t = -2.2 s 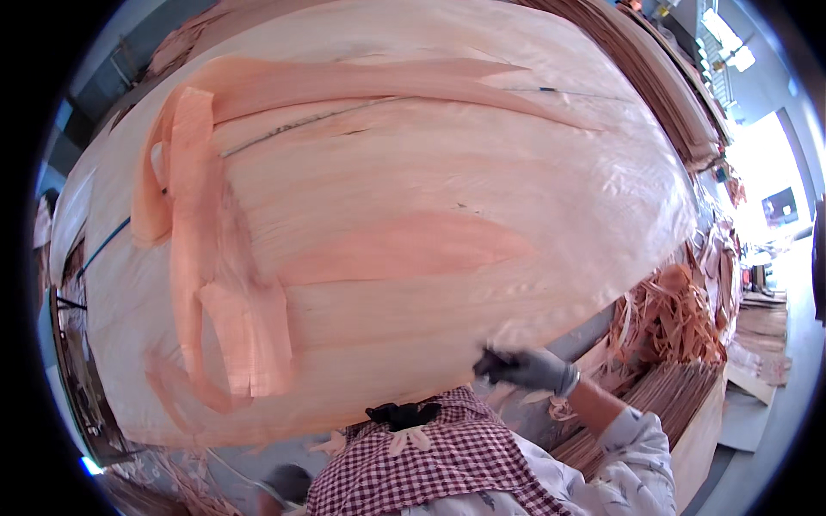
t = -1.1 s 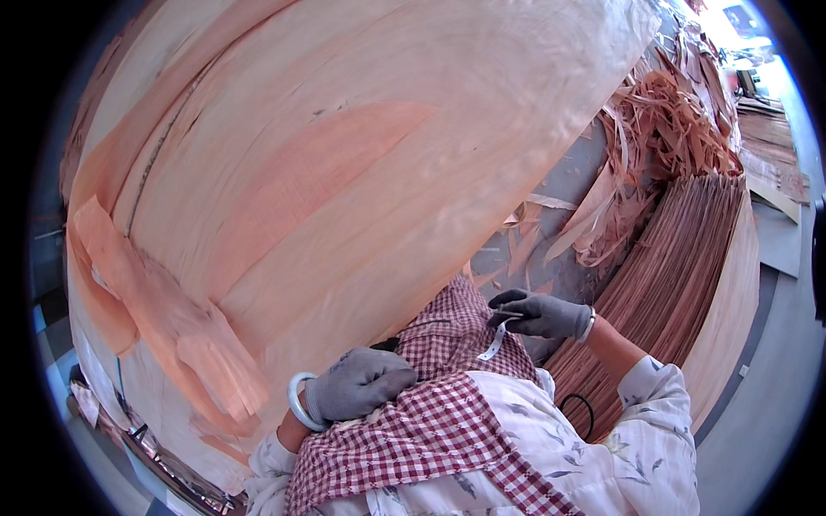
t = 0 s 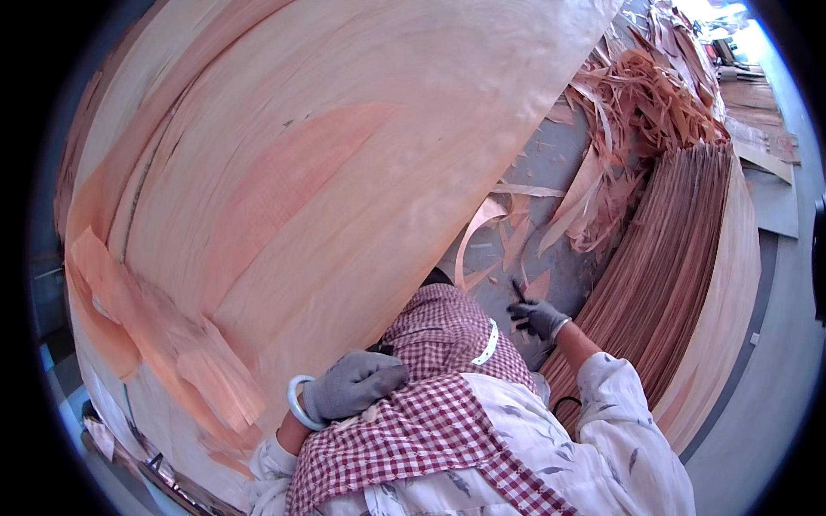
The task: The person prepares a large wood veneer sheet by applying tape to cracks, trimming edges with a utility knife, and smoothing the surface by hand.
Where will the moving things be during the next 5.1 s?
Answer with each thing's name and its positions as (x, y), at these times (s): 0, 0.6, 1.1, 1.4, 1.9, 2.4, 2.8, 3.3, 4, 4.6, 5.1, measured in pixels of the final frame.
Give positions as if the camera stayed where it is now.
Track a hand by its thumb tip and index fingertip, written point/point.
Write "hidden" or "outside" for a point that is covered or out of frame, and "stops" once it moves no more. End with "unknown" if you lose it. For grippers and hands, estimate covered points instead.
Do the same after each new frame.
black utility knife: (519, 293) (545, 264) (484, 343) (492, 311) (504, 258) (516, 245) (591, 263) (465, 179) (449, 123) (318, 238) (200, 307)
white tape strip: (488, 346) (488, 346) (448, 315) (439, 345) (445, 331) (463, 319) (466, 286) (446, 207) (437, 153) (355, 264) (249, 302)
left hand: (399, 374)/(389, 389) (420, 359)/(423, 365) (455, 290)/(446, 283) (464, 319)/(454, 317) (460, 296)/(455, 294) (453, 290)/(446, 285) (401, 223)/(389, 223) (377, 143)/(364, 144) (394, 128)/(391, 101) (389, 166)/(384, 124) (219, 361)/(196, 355)
right hand: (512, 308)/(507, 311) (529, 284)/(522, 281) (471, 368)/(463, 354) (500, 353)/(484, 336) (492, 288)/(477, 280) (503, 271)/(493, 261) (588, 273)/(593, 266) (453, 210)/(444, 208) (443, 145)/(444, 154) (318, 301)/(307, 294) (213, 330)/(212, 321)

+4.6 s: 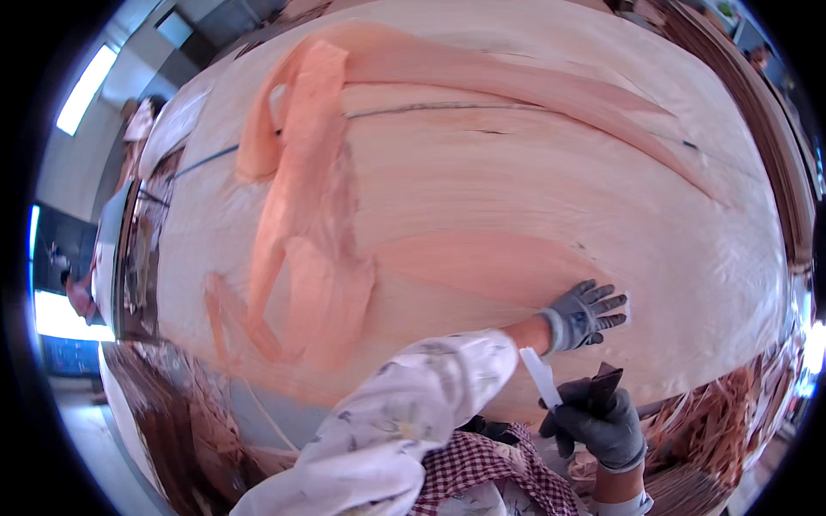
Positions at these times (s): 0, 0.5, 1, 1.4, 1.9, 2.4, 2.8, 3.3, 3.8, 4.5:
black utility knife: (603, 387) (412, 264) (384, 247) (355, 297) (477, 222) (448, 288) (547, 296) (537, 324) (556, 384) (591, 483)
white tape strip: (542, 381) (418, 296) (422, 321) (389, 346) (467, 237) (440, 298) (529, 301) (532, 343) (532, 392) hidden
wide ragged orange veneer scrap: (310, 206) (310, 206) (310, 206) (310, 206) (310, 206) (310, 206) (310, 206) (310, 206) (310, 206) (444, 169)
left hand: (600, 341)/(624, 317) (335, 280)/(322, 251) (369, 281)/(369, 252) (366, 284)/(373, 254) (437, 254)/(446, 226) (442, 258)/(456, 231) (499, 309)/(511, 282) (530, 326)/(542, 296) (281, 298)/(254, 279) (478, 296)/(490, 275)
right hand: (561, 410)/(552, 395) (402, 291)/(400, 278) (381, 269)/(385, 261) (354, 318)/(356, 315) (466, 242)/(473, 240) (448, 304)/(447, 304) (534, 315)/(539, 304) (525, 345)/(526, 347) (534, 398)/(526, 384) (584, 499)/(580, 485)

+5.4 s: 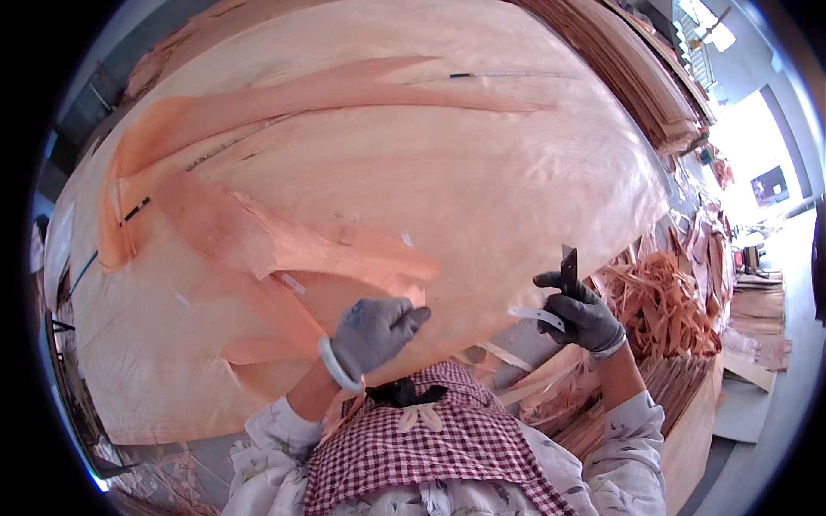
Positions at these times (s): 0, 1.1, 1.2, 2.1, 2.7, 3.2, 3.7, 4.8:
black utility knife: (569, 272) (568, 254) (563, 240) (543, 287) (453, 257) (482, 162) (443, 208) (445, 210)
white tape strip: (537, 316) (547, 277) (540, 268) hidden hidden hidden hidden hidden
wide ragged orange veneer scrap: (268, 245) (279, 247) (279, 249) (257, 238) (276, 236) (267, 221) (272, 237) (251, 245)
left hand: (421, 312)/(405, 325) (366, 328)/(369, 330) (376, 333)/(373, 333) (442, 294)/(448, 291) (270, 303)/(247, 298) (221, 256)/(198, 243) (307, 283)/(291, 255) (306, 242)/(299, 227)
right hand: (563, 302)/(540, 287) (555, 278)/(553, 269) (548, 267)/(546, 259) (538, 307)/(534, 305) (454, 281)/(445, 270) (478, 193)/(468, 179) (453, 227)/(443, 220) (451, 224)/(445, 216)

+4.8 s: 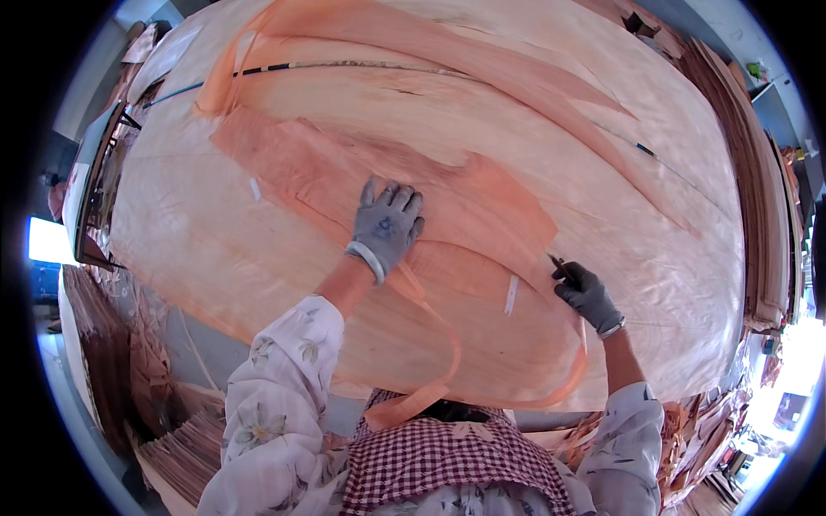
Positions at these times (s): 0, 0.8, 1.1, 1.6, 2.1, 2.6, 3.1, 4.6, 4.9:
black utility knife: (563, 271) (435, 206) (475, 242) (552, 229) (455, 203) (536, 288) (511, 207) (480, 222) (486, 223)
wide ragged orange veneer scrap: (381, 187) (381, 187) (381, 187) (381, 187) (381, 187) (381, 187) (381, 187) (280, 239) (210, 258)
left hand: (417, 218)/(418, 197) (416, 211)/(415, 179) (440, 214)/(412, 180) (441, 217)/(410, 181) (440, 219)/(408, 181) (437, 212)/(408, 178) (420, 215)/(389, 168) (266, 325)/(250, 297) (183, 333)/(170, 307)
right hand: (560, 288)/(558, 275) (447, 223)/(459, 222) (490, 258)/(501, 254) (562, 245)/(571, 244) (479, 212)/(481, 207) (548, 298)/(555, 297) (514, 227)/(514, 219) (480, 244)/(480, 244) (488, 244)/(479, 241)

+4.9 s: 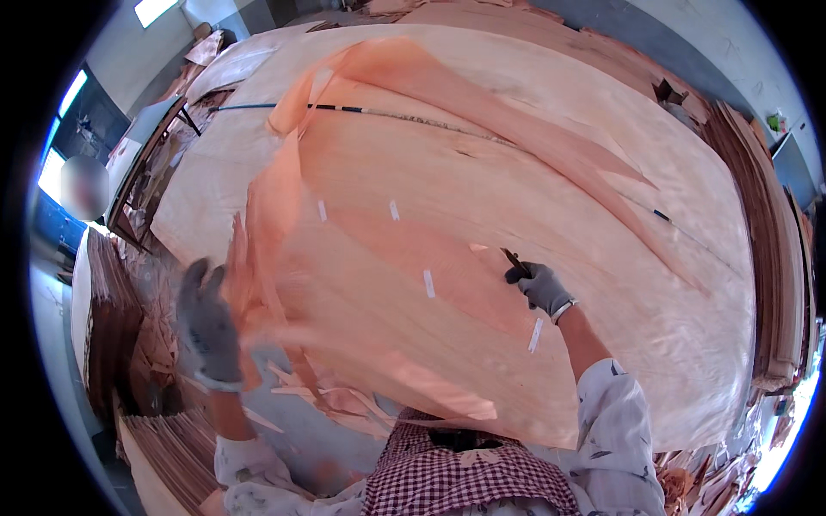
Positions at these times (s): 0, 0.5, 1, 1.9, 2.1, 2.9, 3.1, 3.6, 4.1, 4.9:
black utility knife: (516, 263) (530, 276) (534, 468) (572, 376) (561, 299) (557, 266) (545, 277) (531, 282) (536, 284) (550, 288)
white tape strip: hidden hidden hidden (551, 377) (537, 297) (527, 264) (523, 275) (516, 285) (521, 276) (529, 282)
wide ragged orange veneer scrap: (265, 252) (271, 220) stops
small orange veneer sliver: (497, 258) (499, 260) (505, 272) (511, 276) (514, 278) (512, 271) stops
left hand: (231, 301)/(228, 274) (496, 293)/(501, 270) (495, 297)/(508, 276) (502, 294)/(509, 282) (505, 295)/(510, 284) (510, 289)/(515, 279) (518, 282)/(521, 271) (512, 280)/(508, 272) (512, 284)/(501, 275) (511, 286)/(526, 268)
right hand: (517, 282)/(509, 279) (529, 295)/(519, 282) (530, 488)/(519, 472) (559, 387)/(557, 385) (542, 313)/(540, 304) (539, 278)/(539, 263) (530, 290)/(529, 276) (522, 295)/(524, 290) (531, 293)/(535, 290) (535, 295)/(532, 292)

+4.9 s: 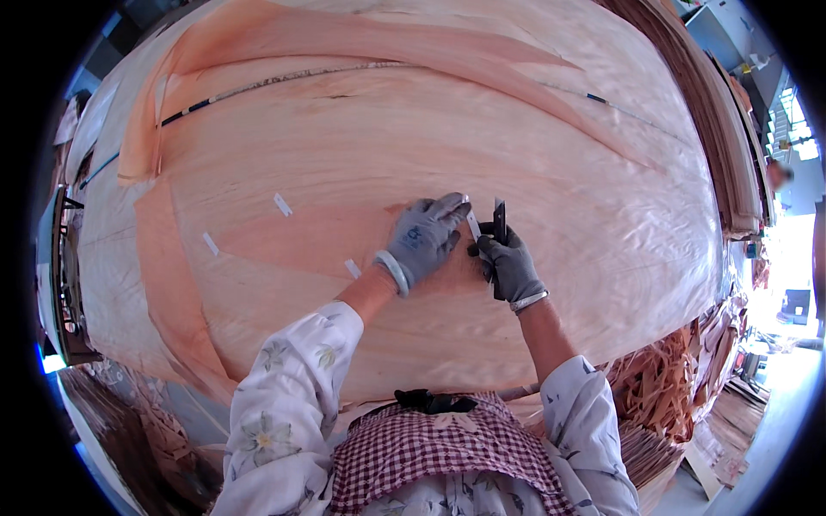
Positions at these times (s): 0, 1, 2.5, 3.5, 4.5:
black utility knife: (499, 222) (457, 215) (587, 377) (626, 406) (560, 415)
white tape strip: (472, 223) (438, 224) hidden hidden hidden
wide ragged orange veneer scrap: (168, 277) (168, 277) (208, 321) (209, 329) (200, 378)
large pale veneer sheet: (374, 152) (374, 152) (320, 181) (331, 166) (334, 236)
small orange veneer sliver: (441, 212) (441, 212) (441, 212) hidden (481, 287)
left hand: (453, 235)/(464, 208) (401, 246)/(408, 222) (225, 373)/(201, 377) (224, 386)/(220, 373) (248, 435)/(244, 426)
right hand: (484, 236)/(479, 231) (443, 233)/(438, 224) (575, 378)/(574, 368) (602, 408)/(603, 394) (542, 421)/(544, 413)

